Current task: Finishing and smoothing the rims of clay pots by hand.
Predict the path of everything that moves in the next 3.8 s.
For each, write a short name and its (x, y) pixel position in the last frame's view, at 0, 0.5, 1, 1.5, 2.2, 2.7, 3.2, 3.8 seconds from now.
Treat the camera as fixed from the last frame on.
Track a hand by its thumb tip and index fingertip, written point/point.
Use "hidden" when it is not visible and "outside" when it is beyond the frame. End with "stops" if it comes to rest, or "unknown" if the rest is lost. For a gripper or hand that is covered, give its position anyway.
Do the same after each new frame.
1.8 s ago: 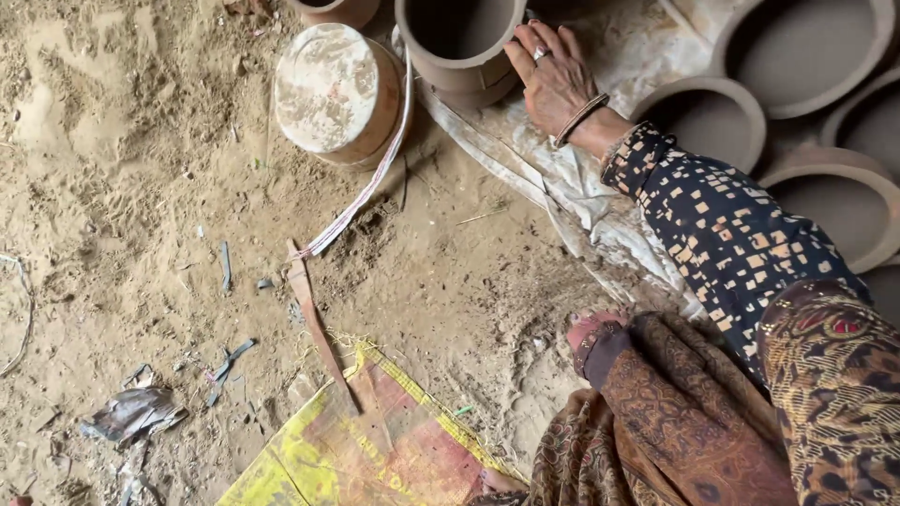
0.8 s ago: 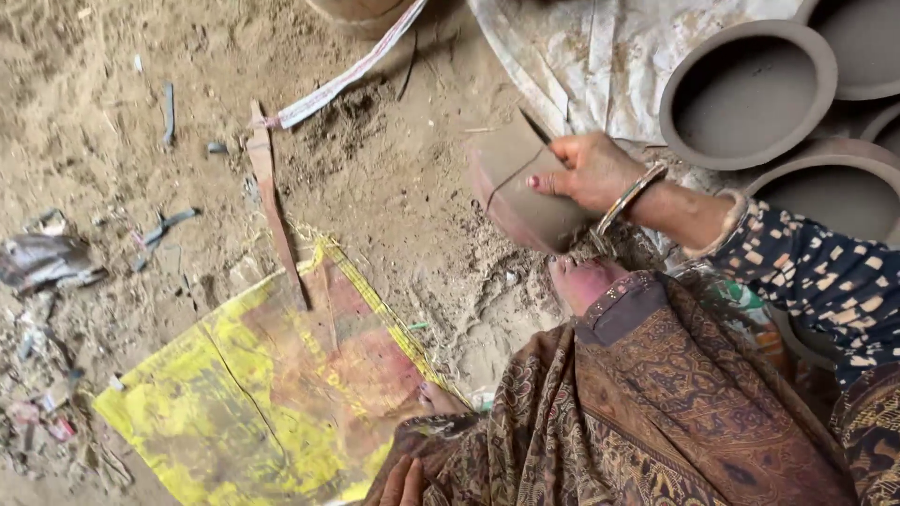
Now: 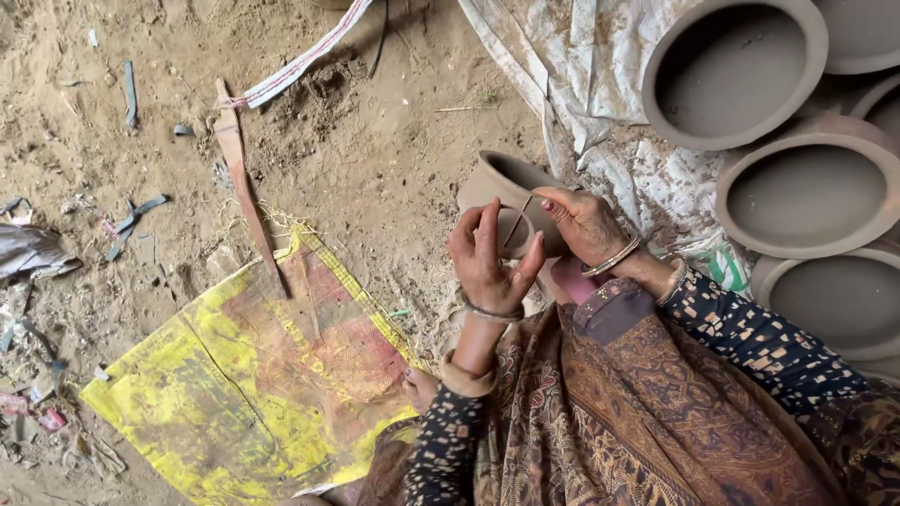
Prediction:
ring-shaped scraping tool: (508, 232) (516, 217) (506, 225) (506, 232) (500, 262) (509, 232) (487, 268) (479, 275)
left hand: (540, 240)/(493, 202) (550, 219)/(508, 186) (536, 230)/(503, 192) (537, 234)/(496, 200) (529, 274)/(504, 234) (539, 240)/(508, 202) (516, 271)/(483, 237) (508, 279)/(471, 246)
right hand: (548, 205)/(538, 189) (550, 204)/(536, 192) (535, 205)/(530, 196) (538, 205)/(533, 195) (529, 215)/(525, 205) (532, 210)/(530, 199) (534, 202)/(531, 191) (534, 182)/(530, 172)

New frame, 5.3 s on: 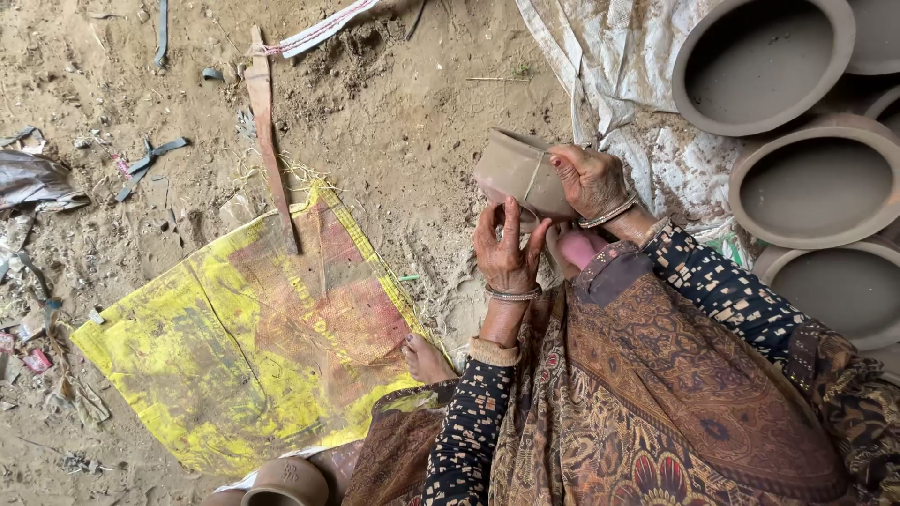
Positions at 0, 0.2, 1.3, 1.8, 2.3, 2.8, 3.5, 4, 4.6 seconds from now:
ring-shaped scraping tool: (517, 226) (519, 229) (520, 207) (512, 213) (524, 199) (533, 178) (531, 189) (543, 177) (507, 222)
left hand: (546, 223)/(509, 197) (546, 230)/(510, 205) (552, 212)/(511, 180) (539, 215)/(498, 185) (554, 205)/(520, 168) (565, 180)/(531, 145) (560, 194)/(529, 156) (575, 179)/(534, 146) (534, 227)/(499, 198)
right hand: (553, 156)/(553, 149) (555, 155)/(554, 148) (554, 145)/(554, 139) stops

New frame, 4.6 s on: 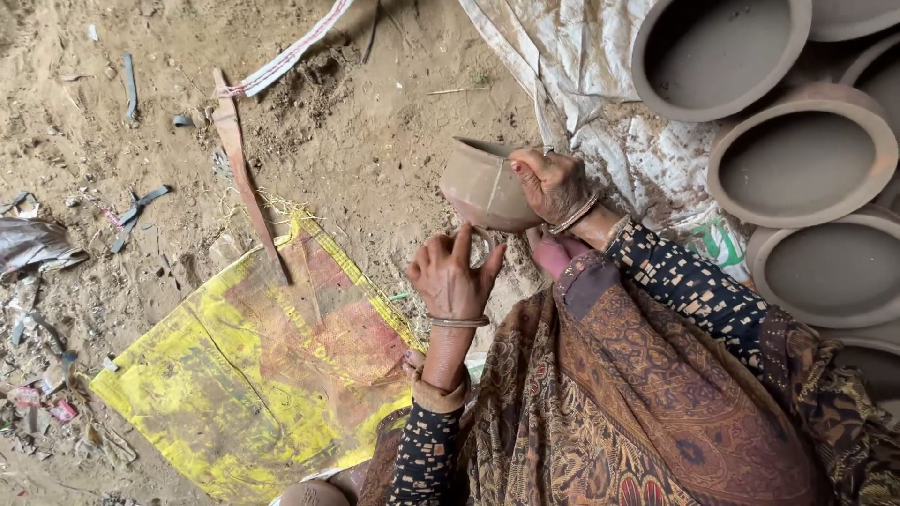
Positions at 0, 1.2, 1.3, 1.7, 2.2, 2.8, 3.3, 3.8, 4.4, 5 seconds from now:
ring-shaped scraping tool: (475, 249) (485, 236) (484, 233) (501, 233) (508, 231) (510, 233) (515, 232) (516, 247) (502, 256) (472, 188)
left hand: (503, 250)/(465, 225) (509, 246)/(471, 223) (509, 242)/(467, 218) (530, 234)/(487, 215) (536, 237)/(491, 218) (537, 239)/(497, 217) (542, 240)/(506, 212) (541, 253)/(506, 228) (534, 258)/(504, 233) (496, 191)/(468, 161)

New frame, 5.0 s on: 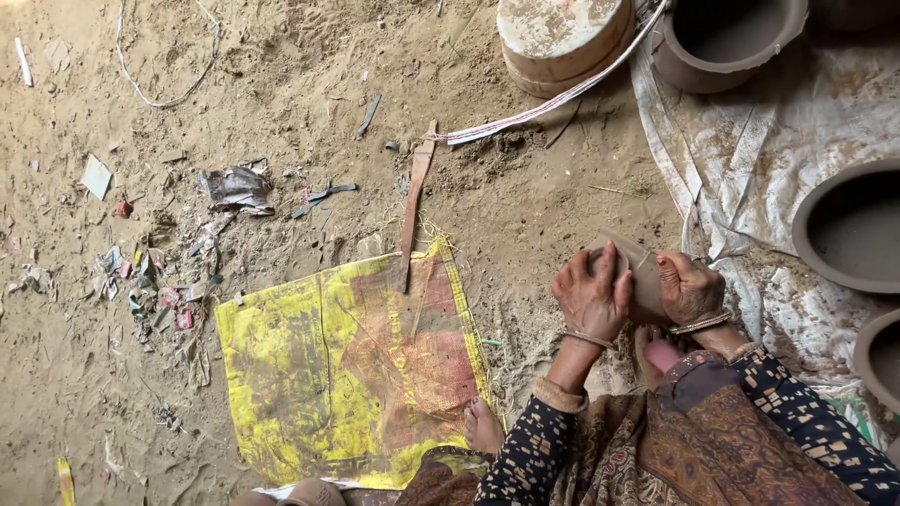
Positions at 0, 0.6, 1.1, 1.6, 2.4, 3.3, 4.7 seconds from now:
small unfired clay pot: (630, 278) (617, 275) (623, 275) (590, 319) (611, 283) (616, 280) (623, 284)
ring-shaped scraping tool: (606, 266) (623, 291) (559, 292) (569, 288) (591, 280) (607, 279) (607, 293)
left hand: (627, 275)/(610, 243) (649, 305)/(636, 274) (548, 277)/(550, 273) (524, 283)/(541, 279) (613, 298)/(587, 255) (633, 300)/(615, 256) (633, 310)/(609, 268)
right hand: (661, 258)/(661, 251) (660, 263)/(659, 261) (656, 267)/(655, 267) (644, 336)/(640, 331) (632, 295)/(629, 306) (638, 284)/(638, 279) (651, 284)/(648, 276)

